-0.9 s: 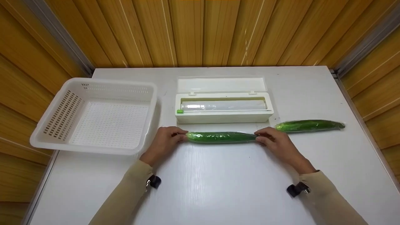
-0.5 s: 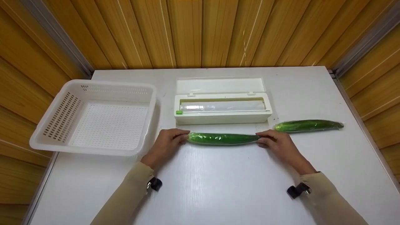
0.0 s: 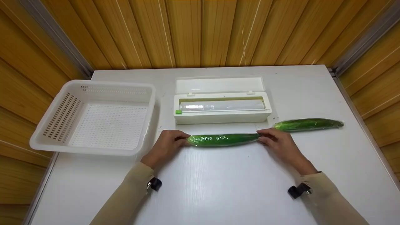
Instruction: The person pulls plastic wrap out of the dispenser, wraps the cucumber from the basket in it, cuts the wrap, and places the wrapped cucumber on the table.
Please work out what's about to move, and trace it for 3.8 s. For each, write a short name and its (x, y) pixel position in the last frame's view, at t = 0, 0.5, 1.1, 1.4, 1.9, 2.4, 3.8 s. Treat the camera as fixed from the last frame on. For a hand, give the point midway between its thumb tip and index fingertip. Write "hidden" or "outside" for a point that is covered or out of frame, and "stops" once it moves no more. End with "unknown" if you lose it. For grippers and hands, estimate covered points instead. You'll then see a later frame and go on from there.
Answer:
plastic-wrapped green cucumber: (223, 140) (224, 140) (237, 142) (247, 141) (269, 140) (291, 141) (313, 137)
left hand: (193, 142) (195, 142) (208, 145) (218, 146) (239, 145) (260, 146) (283, 142)
right hand: (262, 138) (262, 139) (276, 140) (285, 138) (309, 137) (328, 137) (351, 133)

